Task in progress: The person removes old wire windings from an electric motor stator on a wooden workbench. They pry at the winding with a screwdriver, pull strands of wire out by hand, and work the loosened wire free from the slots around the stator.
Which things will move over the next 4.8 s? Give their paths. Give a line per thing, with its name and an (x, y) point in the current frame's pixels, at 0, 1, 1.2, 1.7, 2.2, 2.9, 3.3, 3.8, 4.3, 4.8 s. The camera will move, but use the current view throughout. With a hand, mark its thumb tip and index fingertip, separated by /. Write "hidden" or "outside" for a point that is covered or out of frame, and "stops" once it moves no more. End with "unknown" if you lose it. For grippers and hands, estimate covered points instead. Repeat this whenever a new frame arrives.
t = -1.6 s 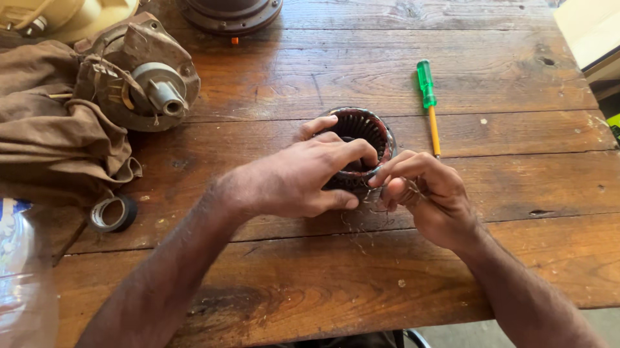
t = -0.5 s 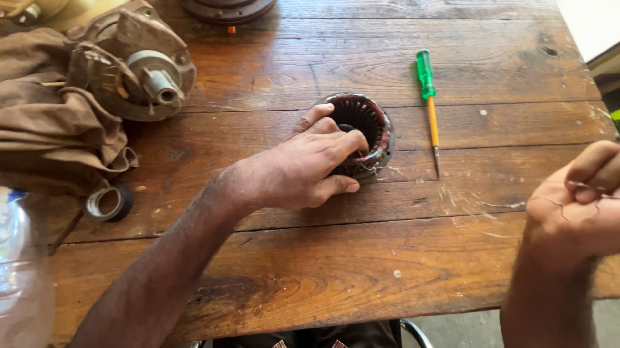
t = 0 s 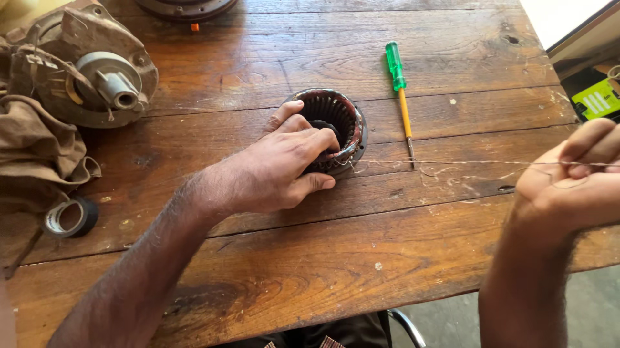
long crinkled strand of winding wire: (475, 162) (475, 168) (470, 166) (465, 170) (466, 170) (457, 156) (441, 267) outside outside (445, 347)
left hand: (334, 186)/(333, 157) (331, 191)/(332, 160) (328, 192)/(331, 161) (327, 187)/(335, 152) (327, 187)/(334, 154) (335, 184)/(347, 138) (379, 304)/(383, 288) outside outside outside
right hand: outside/(605, 176) outside outside outside/(608, 81) outside/(593, 87) (619, 93)/(608, 97) outside outside (518, 77)/(505, 98) (478, 75)/(473, 89)

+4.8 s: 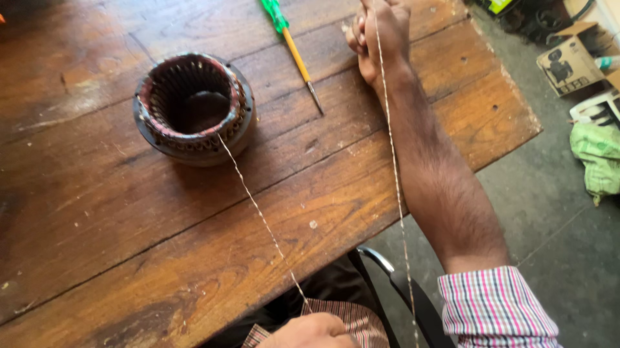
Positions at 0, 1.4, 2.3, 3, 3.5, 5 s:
long crinkled strand of winding wire: (407, 266) (410, 260) (391, 251) (328, 170) (298, 182) (291, 188)
left hand: (337, 335)/(349, 345) (351, 342)/(349, 340) (362, 330)/(364, 312) (370, 273)/(333, 253) (221, 109)/(221, 97) (196, 103)/(203, 117)
right hand: outside/(366, 8) outside outside outside (240, 134)/(242, 108) (255, 162)/(275, 152)

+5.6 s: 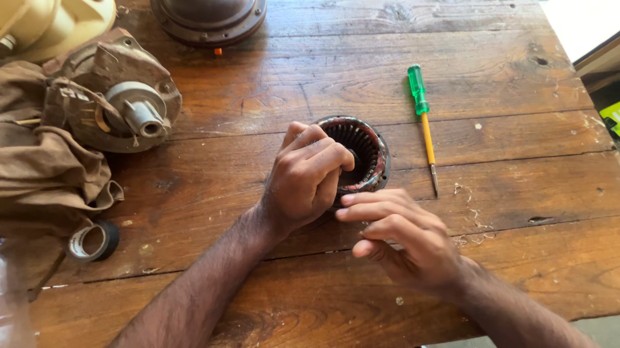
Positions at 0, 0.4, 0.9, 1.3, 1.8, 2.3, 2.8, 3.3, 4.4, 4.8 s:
long crinkled strand of winding wire: (465, 237) (465, 237) (465, 237) (387, 240) (363, 244) (363, 242) (361, 243) (357, 244) (373, 243) (371, 244)
left hand: (343, 157)/(344, 169) (343, 166)/(359, 154) (348, 164)/(357, 153) (346, 167)/(358, 155) (351, 169)/(358, 157) (350, 170)/(358, 157) (345, 170)/(353, 163) (344, 169)/(354, 162) (349, 185)/(345, 184) (351, 184)/(344, 186)
right hand: (350, 248)/(369, 236) (350, 246)/(362, 238) (330, 256)/(350, 247) (391, 202)/(418, 188) (353, 205)/(371, 192) (355, 211)/(367, 194) (353, 215)/(358, 199) (356, 218)/(360, 211) (359, 197)/(374, 197) (364, 198)/(371, 193)

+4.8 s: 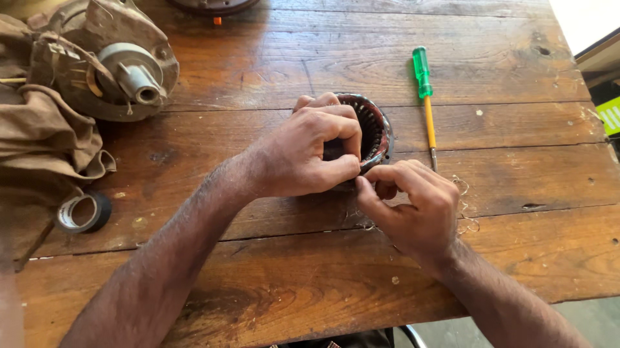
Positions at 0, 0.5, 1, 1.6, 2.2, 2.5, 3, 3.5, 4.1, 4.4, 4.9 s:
green-handled screwdriver with yellow shaft: (428, 106) (428, 106) (428, 106) (428, 106) (428, 106) (428, 106) (428, 106) (425, 103) (540, 153) (508, 181) (501, 157)
long crinkled strand of winding wire: (368, 225) (369, 226) (373, 223) (373, 222) (370, 223) (372, 223) (385, 221) (379, 222) stops
left hand: (351, 164)/(344, 166) (353, 166)/(354, 166) (353, 173)/(356, 166) (359, 184)/(358, 166) (359, 185)/(360, 166) (356, 184)/(358, 165) (349, 186)/(356, 163) (353, 180)/(375, 121) (358, 177)/(376, 129) (358, 181)/(372, 136) (357, 177)/(373, 139)
right hand: (363, 179)/(371, 175) (365, 175)/(374, 173) (371, 168)/(381, 158) (372, 170)/(381, 157) (369, 174)/(376, 163) (367, 172)/(375, 161) (404, 138)/(413, 135) (428, 127)/(437, 128) (463, 163)/(464, 148) (431, 187)/(437, 168) (425, 180)/(431, 164)

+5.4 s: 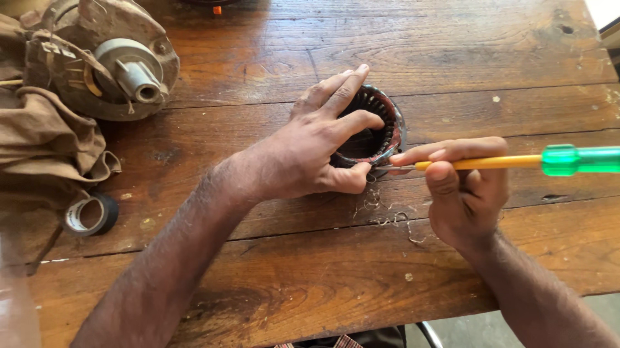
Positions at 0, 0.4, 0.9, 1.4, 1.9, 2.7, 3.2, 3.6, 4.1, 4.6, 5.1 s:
green-handled screwdriver with yellow shaft: (523, 161) (520, 166) (506, 133) (512, 138) (569, 129) (536, 121) (498, 122) (489, 122) (486, 143) (404, 192) (477, 145)
long crinkled strand of winding wire: (389, 217) (389, 217) (389, 217) (389, 217) (389, 214) (390, 209) (390, 209) (393, 208) (394, 209) (397, 220) (387, 205)
left hand: (366, 173)/(379, 121) (365, 178)/(381, 121) (357, 172)/(378, 122) (363, 173)/(373, 144) (366, 160)/(367, 149) (366, 162)/(374, 139) (381, 179)/(390, 144) (377, 152)/(371, 139) (374, 120)/(372, 120) (378, 114)/(369, 114) (382, 134)/(381, 128)
right hand: (439, 171)/(447, 154) (435, 170)/(445, 154) (435, 146)/(435, 136) (443, 138)/(441, 133) (506, 118)/(492, 131) (461, 124)/(480, 117) (441, 124)/(455, 113) (431, 121)/(456, 99) (454, 114)/(456, 100) (364, 158)/(381, 133) (434, 108)/(443, 110)

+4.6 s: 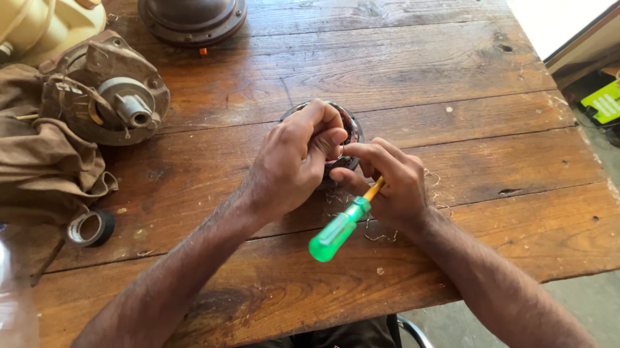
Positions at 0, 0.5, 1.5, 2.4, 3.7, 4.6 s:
green-handled screwdriver with yellow shaft: (368, 196) (427, 151) (407, 116) (393, 95) stops
long crinkled strand of winding wire: (366, 222) (358, 211) (379, 200) (345, 223) hidden (341, 177)
left hand: (341, 131)/(334, 131) (346, 147)/(346, 143) (344, 142)/(374, 130) (379, 132)/(368, 63) unknown
right hand: (335, 171)/(348, 148) (393, 124)/(402, 125) (404, 124)/(418, 107) (367, 298)/(377, 287) (384, 133)/(390, 135) (543, 166)/(532, 154)

